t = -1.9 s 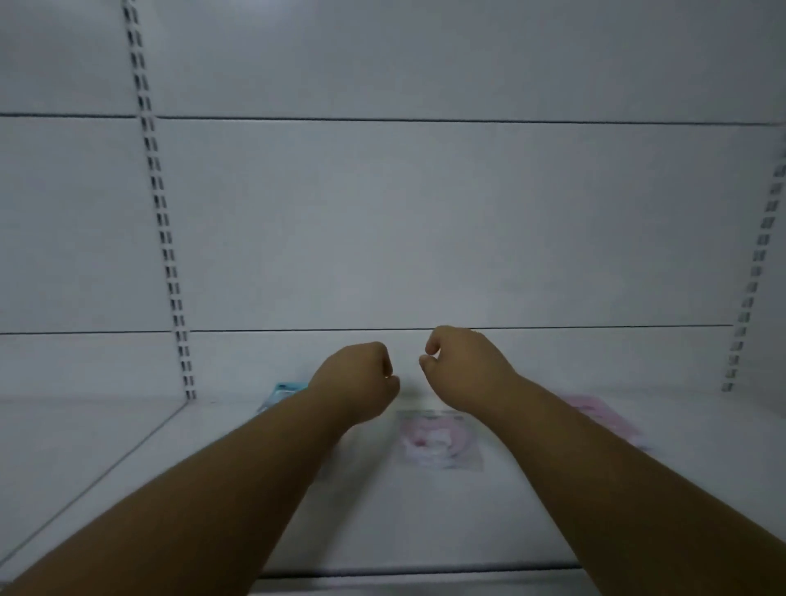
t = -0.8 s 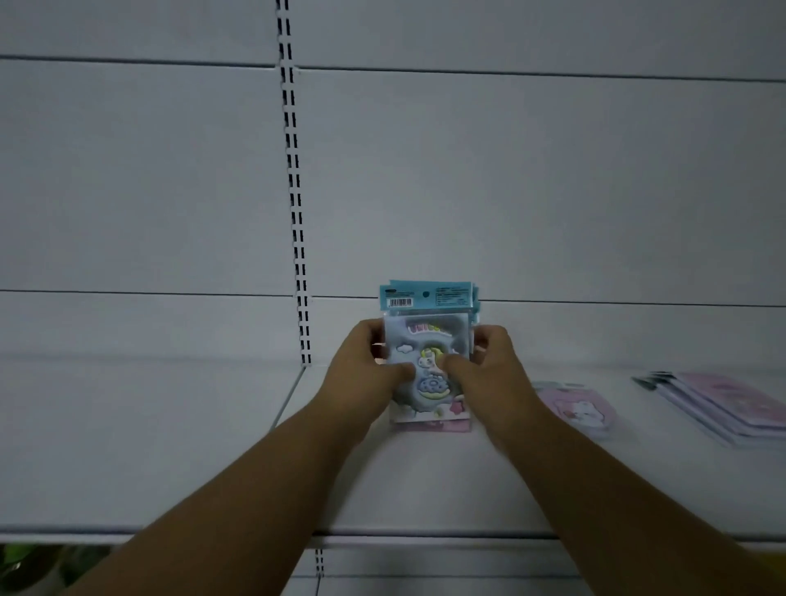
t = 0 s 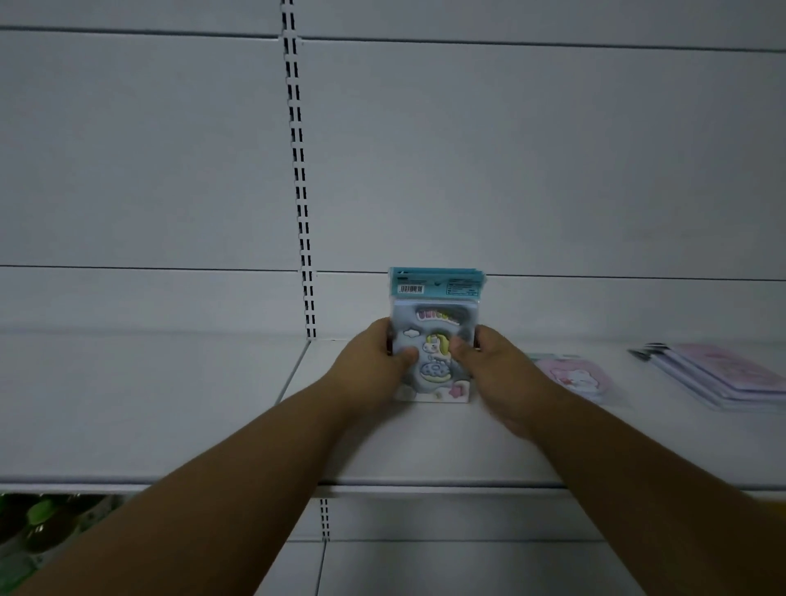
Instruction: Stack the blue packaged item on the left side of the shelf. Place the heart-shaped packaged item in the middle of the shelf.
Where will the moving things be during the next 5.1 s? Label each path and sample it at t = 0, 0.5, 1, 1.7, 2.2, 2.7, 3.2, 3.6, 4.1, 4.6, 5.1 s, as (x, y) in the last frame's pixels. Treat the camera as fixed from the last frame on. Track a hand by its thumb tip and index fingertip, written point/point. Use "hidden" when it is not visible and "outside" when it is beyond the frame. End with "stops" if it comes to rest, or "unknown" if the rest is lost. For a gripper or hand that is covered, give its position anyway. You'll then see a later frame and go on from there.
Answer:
stack of blue packaged notebooks: (435, 337) (421, 369) stops
pink heart-shaped packaged item: (572, 376) (572, 376) (572, 376) (572, 376) (572, 376) (572, 376) (572, 376) (572, 376) (572, 376) (581, 355) (590, 372)
left hand: (415, 344)/(416, 328) (400, 364)/(383, 367) (408, 403)/(366, 403) (383, 381)/(369, 396) (386, 403)/(366, 404) (388, 405)/(371, 405) (388, 390)/(362, 406) (415, 374)/(382, 388) (555, 359)/(526, 370) (560, 362)/(537, 353) (571, 379)/(555, 369)
right hand: (449, 335)/(441, 341) (434, 351)/(458, 365) (445, 393)/(483, 408) (451, 388)/(475, 411) (456, 393)/(479, 412) (456, 407)/(477, 414) (463, 393)/(474, 410) (494, 376)/(506, 400) (607, 363)/(622, 383) (595, 370)/(610, 358) (613, 385)/(619, 385)

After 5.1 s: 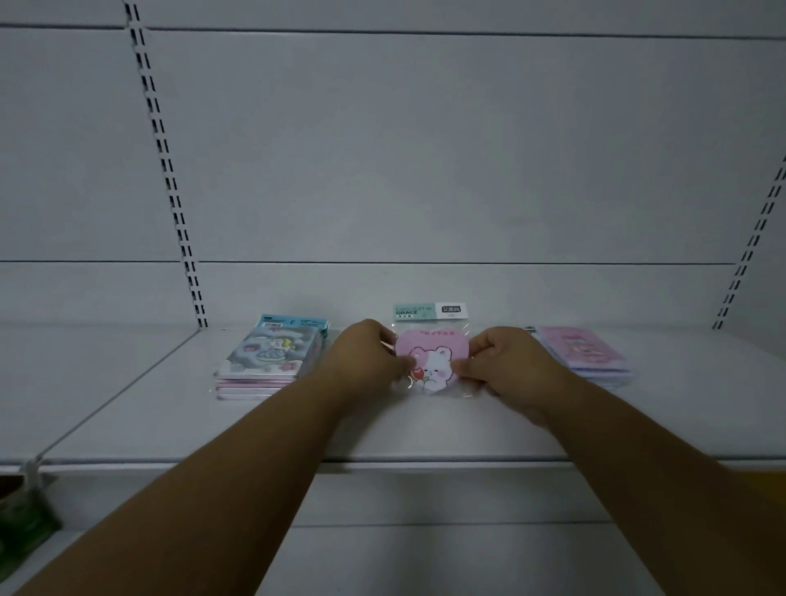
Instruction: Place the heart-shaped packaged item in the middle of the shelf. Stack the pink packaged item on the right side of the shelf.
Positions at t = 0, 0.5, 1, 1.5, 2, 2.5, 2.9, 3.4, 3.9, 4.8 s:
pink heart-shaped packaged item: (431, 354) (429, 378) stops
stack of pink packaged notebooks: (580, 354) (580, 354) (580, 354) (580, 354) (580, 354) (580, 354) (566, 351) (572, 351) (583, 332) (573, 329)
left hand: (416, 361)/(402, 352) (405, 366)/(376, 368) (399, 385)/(377, 390) (397, 385)/(381, 391) (431, 388)/(415, 394) (552, 349)/(531, 363) (552, 345)/(541, 351) (564, 355)/(552, 352) (584, 355)/(588, 312) (569, 340)/(574, 337)
right hand: (452, 366)/(458, 366) (445, 368)/(484, 386) (460, 398)/(479, 403) (462, 397)/(483, 403) (517, 382)/(514, 391) (611, 336)/(616, 329) (582, 346)/(596, 359) (585, 354)/(600, 356) (590, 350)/(588, 316) (591, 339)/(575, 325)

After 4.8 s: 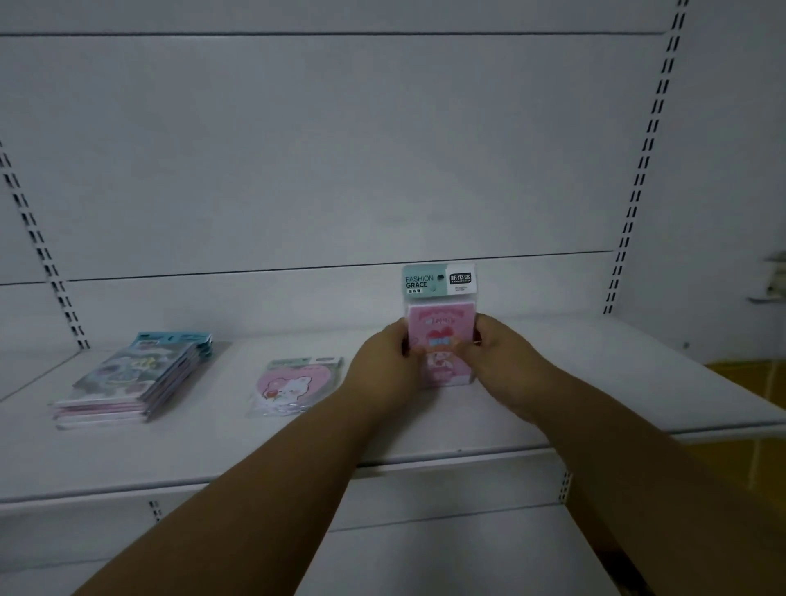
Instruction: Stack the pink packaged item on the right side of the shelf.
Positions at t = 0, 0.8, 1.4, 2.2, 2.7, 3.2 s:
stack of pink packaged notebooks: (440, 327) (436, 364) stops
left hand: (427, 339)/(435, 335) (402, 341)/(391, 358) (411, 389)/(392, 396) (411, 369)/(397, 379) (408, 377)/(396, 385) (415, 377)/(396, 373)
right hand: (450, 336)/(442, 323) (441, 327)/(478, 364) (463, 392)/(479, 391) (467, 374)/(481, 386) (466, 383)/(480, 389) (461, 360)/(476, 356)

